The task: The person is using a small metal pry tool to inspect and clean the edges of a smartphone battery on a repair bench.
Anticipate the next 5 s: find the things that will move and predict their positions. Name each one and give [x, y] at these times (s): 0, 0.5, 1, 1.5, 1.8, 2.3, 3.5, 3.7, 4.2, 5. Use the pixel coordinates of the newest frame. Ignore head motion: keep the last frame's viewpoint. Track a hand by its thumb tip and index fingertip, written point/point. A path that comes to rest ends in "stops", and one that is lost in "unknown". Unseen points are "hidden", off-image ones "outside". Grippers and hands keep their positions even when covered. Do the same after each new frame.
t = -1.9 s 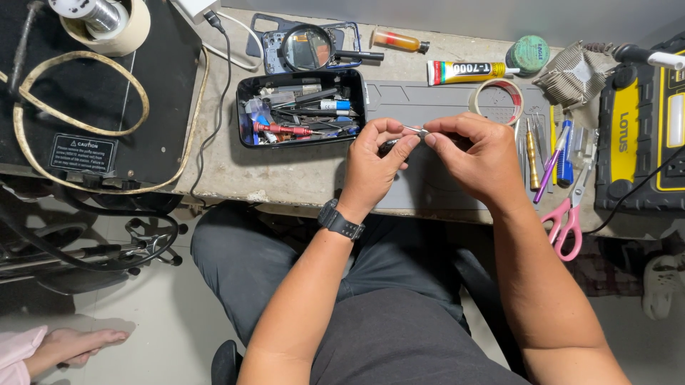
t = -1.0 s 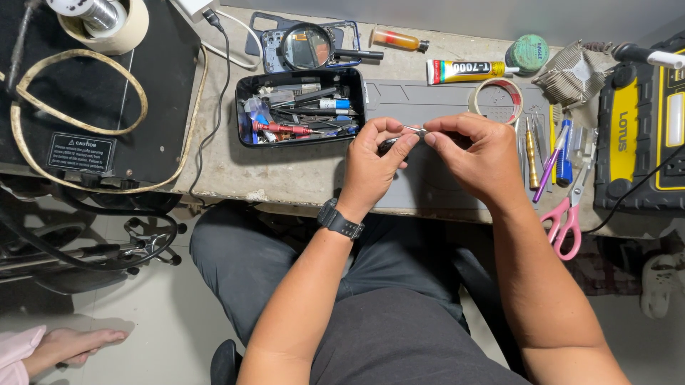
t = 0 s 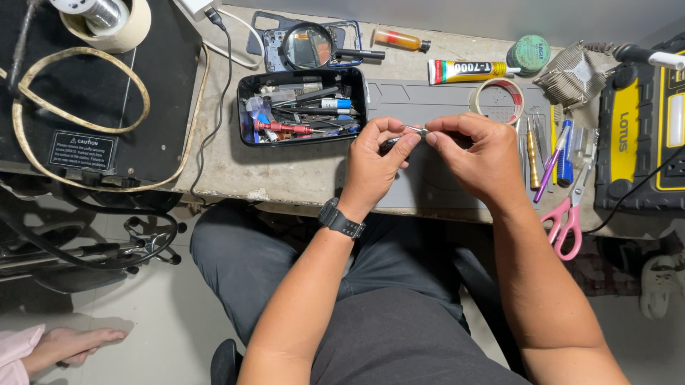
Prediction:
thin black smartphone body: [421, 134] [420, 134] [421, 135] [424, 135] [426, 134] [435, 132] stops
curved metal tweezers (pry tool): [438, 135] [437, 135] [439, 135] [444, 132] [449, 135] [455, 151] [463, 145] stops
left hand: [418, 135]/[403, 129] [418, 135]/[404, 129] [418, 135]/[402, 130] [418, 136]/[403, 130] [419, 135]/[403, 129] [416, 135]/[401, 126] [414, 131]/[405, 127] [413, 131]/[405, 128] [392, 126]/[402, 121] [387, 124]/[393, 99]
right hand: [432, 136]/[429, 127] [431, 136]/[429, 127] [435, 137]/[432, 127] [439, 133]/[437, 124] [442, 134]/[445, 124] [448, 146]/[452, 137] [461, 143]/[464, 133] [458, 140]/[464, 131] [458, 145]/[466, 133] [457, 144]/[467, 127]

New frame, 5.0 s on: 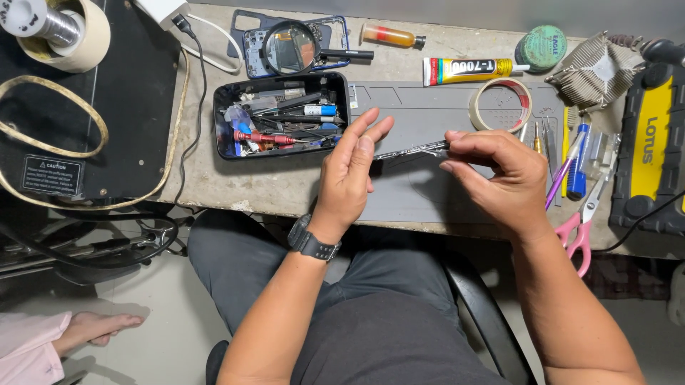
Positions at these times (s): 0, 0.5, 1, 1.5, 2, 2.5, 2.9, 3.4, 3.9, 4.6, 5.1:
thin black smartphone body: [426, 150] [424, 152] [422, 153] [426, 154] [429, 156] [427, 172] [418, 168] [427, 165] [426, 164] [429, 159] [430, 168]
curved metal tweezers (pry tool): [452, 158] [452, 159] [451, 160] [454, 161] [456, 166] [454, 188] [453, 175] [446, 178] [443, 180] [434, 199] [432, 207]
left hand: [366, 141]/[375, 111] [378, 133]/[388, 101] [368, 114]/[388, 100] [342, 87]/[392, 105] [387, 180]/[388, 166] [379, 189]/[383, 185] [375, 172]/[376, 165] [391, 165]/[396, 158] [392, 165]/[395, 161] [395, 175]/[396, 167] [405, 189]/[407, 175]
right hand: [446, 161]/[455, 145] [446, 162]/[457, 148] [445, 164]/[457, 150] [446, 163]/[457, 149] [449, 169]/[460, 155] [447, 192]/[457, 179] [448, 180]/[458, 164] [445, 176]/[448, 168] [441, 178]/[445, 175] [430, 198]/[441, 194] [424, 209]/[429, 191]

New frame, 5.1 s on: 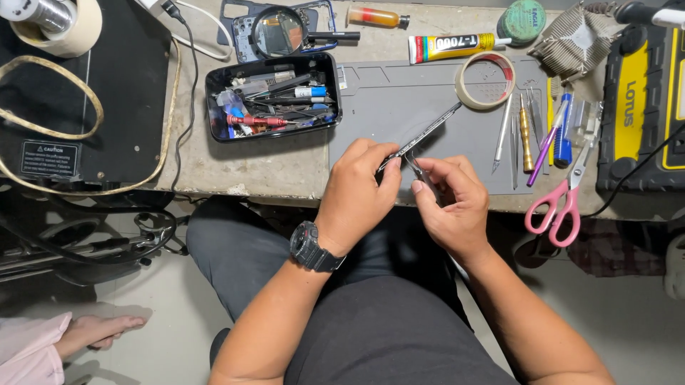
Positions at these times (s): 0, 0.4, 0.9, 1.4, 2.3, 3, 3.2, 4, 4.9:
curved metal tweezers (pry tool): [423, 178] [417, 182] [416, 186] [415, 181] [453, 157] [433, 131] [427, 126] [422, 125] [418, 125]
left hand: [395, 160]/[396, 147] [391, 163]/[394, 151] [390, 162]/[392, 154] [391, 163]/[391, 154] [384, 152]/[387, 144] [374, 145]/[385, 137] [379, 146]/[386, 136] [376, 143]/[384, 134] [390, 142]/[393, 135]
right hand: [415, 180]/[418, 162] [411, 186]/[411, 166] [414, 186]/[411, 163] [418, 185]/[409, 162] [443, 159]/[439, 141] [444, 128]/[433, 126] [439, 119]/[427, 122] [433, 118]/[417, 121] [428, 117]/[415, 117]

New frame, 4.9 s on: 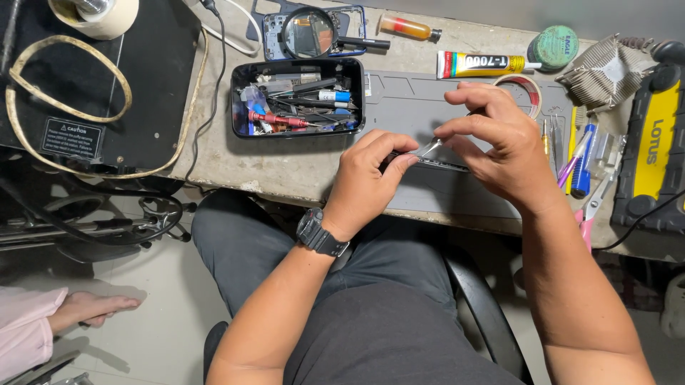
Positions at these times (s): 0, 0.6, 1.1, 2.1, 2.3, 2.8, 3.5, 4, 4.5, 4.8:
thin black smartphone body: [433, 164] [435, 163] [435, 163] [436, 159] [437, 159] [434, 155] [432, 154] stops
curved metal tweezers (pry tool): [441, 141] [442, 140] [440, 140] [450, 144] [455, 147] [454, 155] [449, 153] stops
right hand: [452, 135]/[439, 133] [452, 133]/[441, 132] [450, 135]/[440, 131] [458, 146]/[452, 139] [464, 150]/[457, 140] [459, 157]/[455, 146] [452, 155]/[445, 146] [451, 153]/[445, 143] stops

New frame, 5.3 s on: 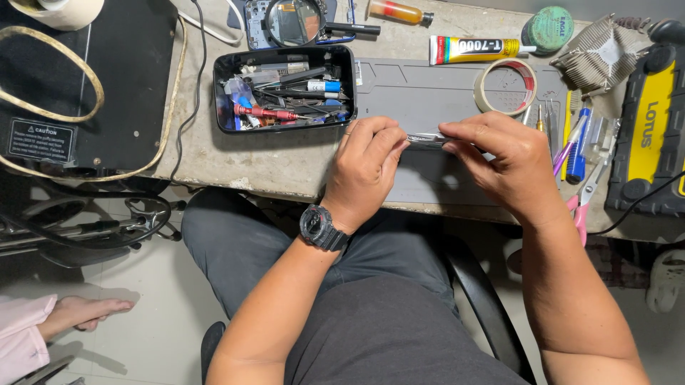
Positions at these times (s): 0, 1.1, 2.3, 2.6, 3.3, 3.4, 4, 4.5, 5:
thin black smartphone body: [424, 141] [423, 137] [439, 141] stops
curved metal tweezers (pry tool): [444, 138] [444, 136] [499, 157] [489, 157] [494, 160] stops
left hand: [404, 139]/[403, 138] [399, 139]/[406, 137] [406, 134]/[412, 133] [401, 132]/[410, 131] [404, 132]/[410, 131] [402, 131]/[410, 131] [403, 130]/[408, 131] [409, 129]/[413, 127] [408, 131]/[410, 124]
right hand: [449, 140]/[440, 129] [449, 137]/[441, 127] [500, 158]/[509, 140] [495, 156]/[496, 145] [500, 161]/[497, 152] stops

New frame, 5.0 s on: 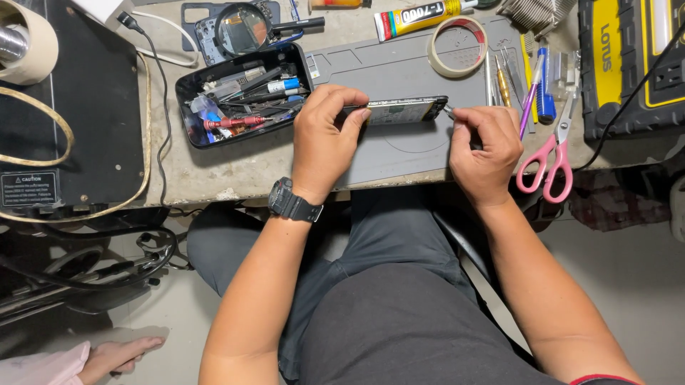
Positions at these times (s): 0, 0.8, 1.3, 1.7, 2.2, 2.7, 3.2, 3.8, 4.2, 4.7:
curved metal tweezers (pry tool): [460, 121] [466, 136] [482, 136] stops
left hand: [367, 108]/[366, 100] [365, 111]/[361, 98] [359, 108]/[362, 98] [356, 101]/[364, 103] [359, 99]/[367, 102] [359, 103]/[368, 101] [359, 104]/[368, 102] [358, 107]/[365, 108] [360, 106]/[359, 113] [362, 111]/[364, 103]
right hand: [464, 116]/[456, 113] [448, 112]/[442, 106] [401, 98]/[399, 98] stops

